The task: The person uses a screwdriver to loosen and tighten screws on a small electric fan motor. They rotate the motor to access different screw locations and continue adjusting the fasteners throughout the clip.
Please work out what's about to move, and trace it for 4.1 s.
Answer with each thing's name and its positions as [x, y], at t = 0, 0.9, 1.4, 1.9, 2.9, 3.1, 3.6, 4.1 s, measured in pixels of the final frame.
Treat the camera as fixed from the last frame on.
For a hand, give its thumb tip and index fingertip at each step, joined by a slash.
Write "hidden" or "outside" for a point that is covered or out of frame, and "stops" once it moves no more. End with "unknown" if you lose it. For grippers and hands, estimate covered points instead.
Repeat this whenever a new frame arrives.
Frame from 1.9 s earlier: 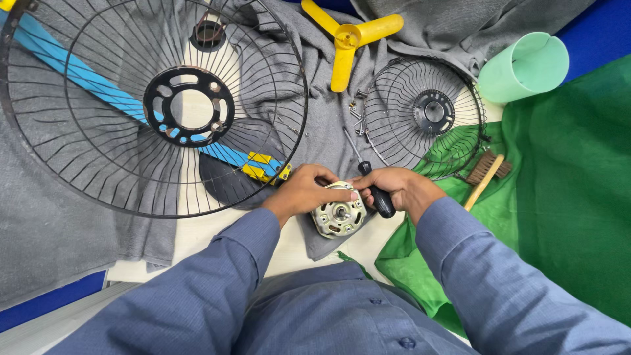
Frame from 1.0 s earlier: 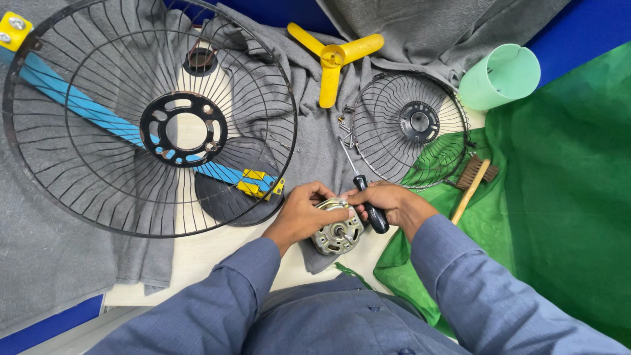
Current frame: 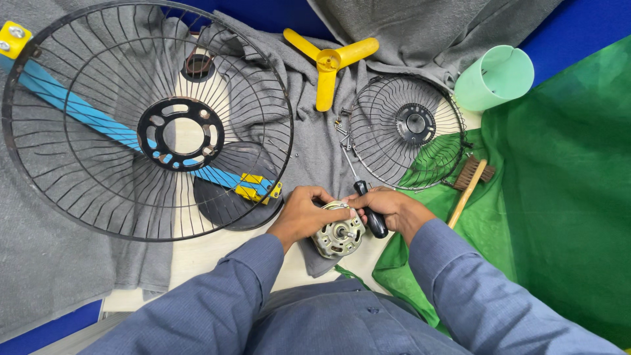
small metal fan motor: [338, 231] [339, 239] [340, 243] [351, 212] [335, 178] [335, 178] [337, 177] [340, 180]
black-handled screwdriver: [363, 192] [364, 196] [364, 198] [380, 174] [363, 171] [362, 170] [362, 170] [368, 194]
left hand: [348, 214]/[333, 212] [352, 228]/[334, 215] [352, 242]/[334, 218] [366, 222]/[345, 187] [351, 190]/[322, 165] [352, 187]/[324, 166] [351, 190]/[327, 164] [349, 196]/[326, 166]
right hand: [347, 202]/[344, 205] [346, 207]/[348, 208] [346, 211]/[348, 212] [360, 183]/[361, 188] [341, 187]/[347, 187] [341, 187]/[350, 187] [340, 189]/[349, 190] [359, 210]/[358, 206]

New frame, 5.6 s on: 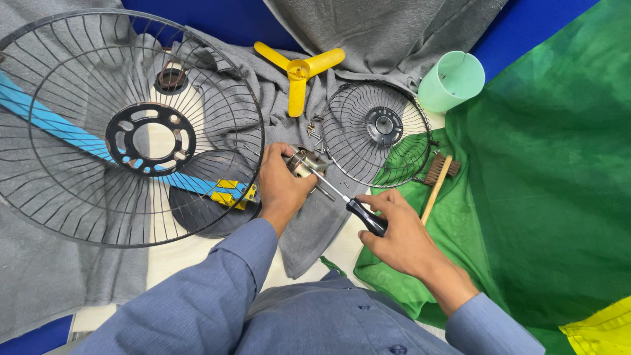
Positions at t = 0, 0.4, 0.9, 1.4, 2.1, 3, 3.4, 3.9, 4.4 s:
black-handled screwdriver: [348, 201] [350, 200] [354, 193] [350, 197] [350, 192] [351, 190] [354, 185] [351, 189] [357, 183]
right hand: [362, 232]/[358, 197] [363, 220]/[365, 207] [376, 214]/[376, 200] [365, 224]/[374, 209] [368, 217]/[373, 207] [382, 192]/[377, 217] [381, 205]/[386, 203] [374, 219]/[385, 208] [386, 212]/[396, 196]

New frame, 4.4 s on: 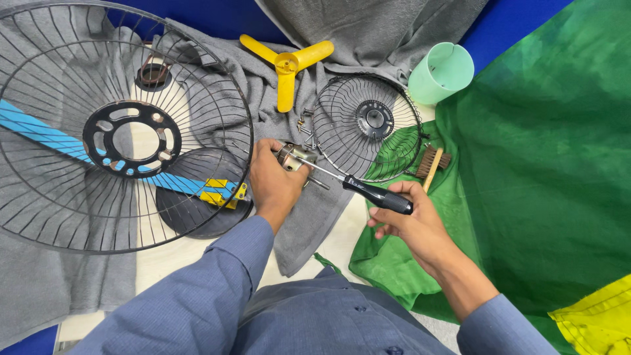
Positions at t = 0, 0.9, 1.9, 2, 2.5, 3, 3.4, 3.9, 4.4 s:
right hand: [377, 210]/[387, 193] [382, 194]/[376, 211] [370, 203]/[377, 204] [374, 199]/[374, 210] [370, 204]/[382, 204] [362, 215]/[379, 196] [378, 190]/[376, 216] [367, 210]/[375, 200] [368, 212]/[380, 196]

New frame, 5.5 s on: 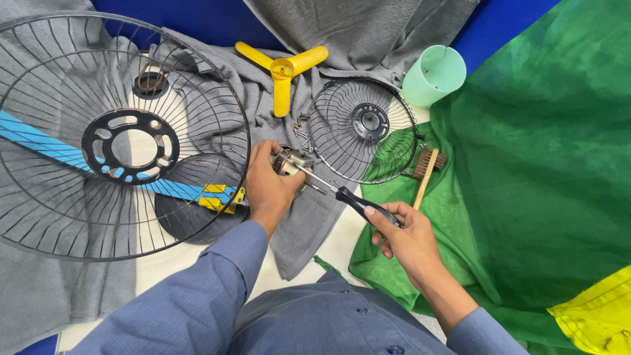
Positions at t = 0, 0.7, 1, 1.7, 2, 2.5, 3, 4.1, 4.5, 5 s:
right hand: [368, 212]/[371, 215] [379, 202]/[371, 221] [376, 204]/[366, 223] [366, 219]/[375, 210] [377, 206]/[369, 223] [366, 218]/[368, 220] [361, 229]/[369, 222] [365, 224]/[377, 205] [375, 203]/[369, 226] [364, 223]/[372, 209]

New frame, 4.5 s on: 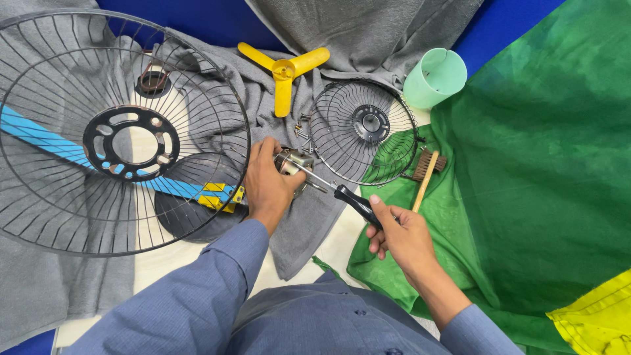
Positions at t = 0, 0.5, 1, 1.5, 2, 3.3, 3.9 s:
right hand: [375, 201]/[369, 224] [364, 221]/[372, 207] [367, 215]/[376, 206] [375, 197]/[366, 221] [375, 205]/[365, 225] [361, 213]/[375, 204] [366, 205]/[371, 208]

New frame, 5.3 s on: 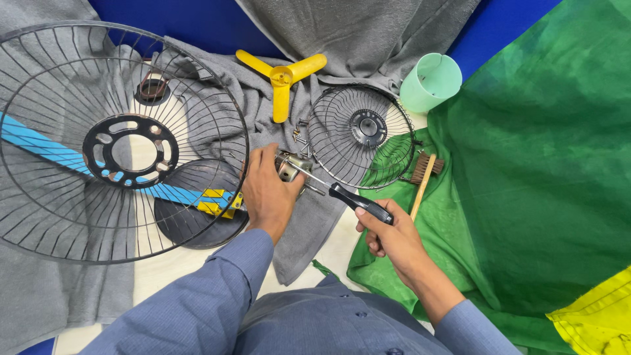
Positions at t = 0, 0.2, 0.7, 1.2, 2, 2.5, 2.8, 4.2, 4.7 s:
right hand: [361, 212]/[366, 214] [361, 209]/[365, 215] [362, 215]/[379, 197] [358, 218]/[375, 195] [369, 199]/[371, 205] [360, 211]/[367, 206] [369, 198]/[363, 209] [353, 206]/[356, 196] [358, 203]/[356, 217]

